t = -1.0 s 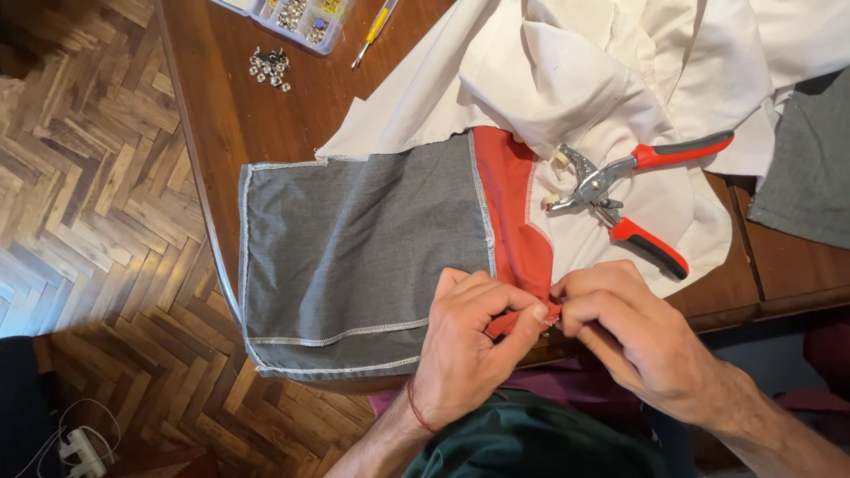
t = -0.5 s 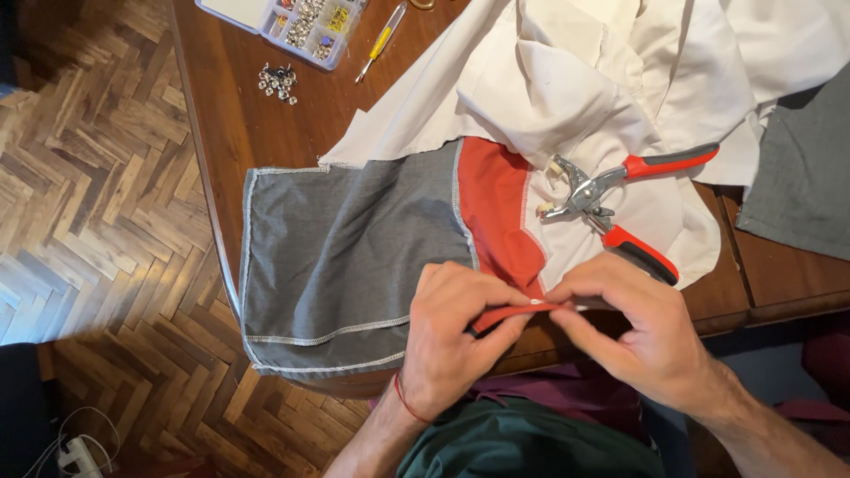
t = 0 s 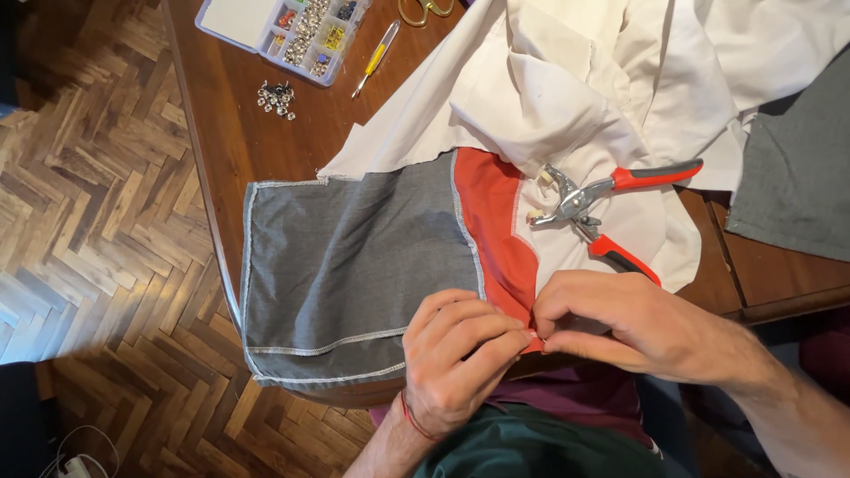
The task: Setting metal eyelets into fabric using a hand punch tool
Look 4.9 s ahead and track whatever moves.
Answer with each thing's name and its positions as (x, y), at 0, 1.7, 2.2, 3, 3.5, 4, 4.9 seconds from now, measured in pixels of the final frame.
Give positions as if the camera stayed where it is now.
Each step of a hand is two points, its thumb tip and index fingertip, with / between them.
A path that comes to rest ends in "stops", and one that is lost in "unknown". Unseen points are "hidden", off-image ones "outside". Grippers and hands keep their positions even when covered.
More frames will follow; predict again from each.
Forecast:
white garment with red and grey panels: (505, 206) (503, 181) stops
left hand: (521, 342)/(527, 334) (485, 344)/(500, 319) unknown
right hand: (548, 344)/(550, 341) (314, 99)/(311, 89) (288, 103)/(299, 101) (274, 33)/(264, 28) unknown

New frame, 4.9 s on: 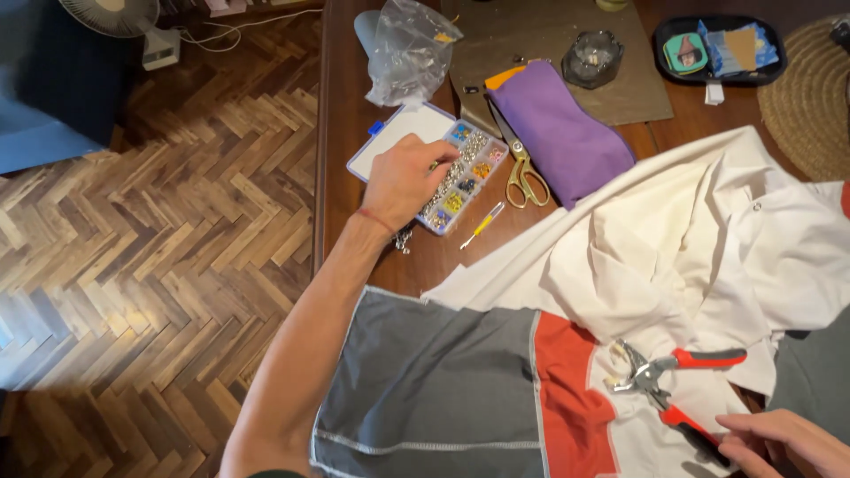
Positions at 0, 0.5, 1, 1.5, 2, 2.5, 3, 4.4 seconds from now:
plastic compartment box of eyelets: (444, 173) (444, 173) (444, 173) (444, 166) (420, 167) (426, 164) stops
left hand: (449, 165)/(458, 156) (351, 179)/(346, 155) (345, 161)/(351, 160) (398, 159)/(406, 144) (387, 190)/(396, 175) (392, 200)/(397, 192) (393, 197)/(396, 193) (386, 194)/(381, 158)
right hand: (719, 442)/(717, 419) (648, 394)/(642, 365) (621, 407)/(607, 380) (545, 255)/(541, 238) (449, 189)/(435, 157) (430, 194)/(420, 166) (432, 196)/(422, 164) (454, 182)/(440, 155)

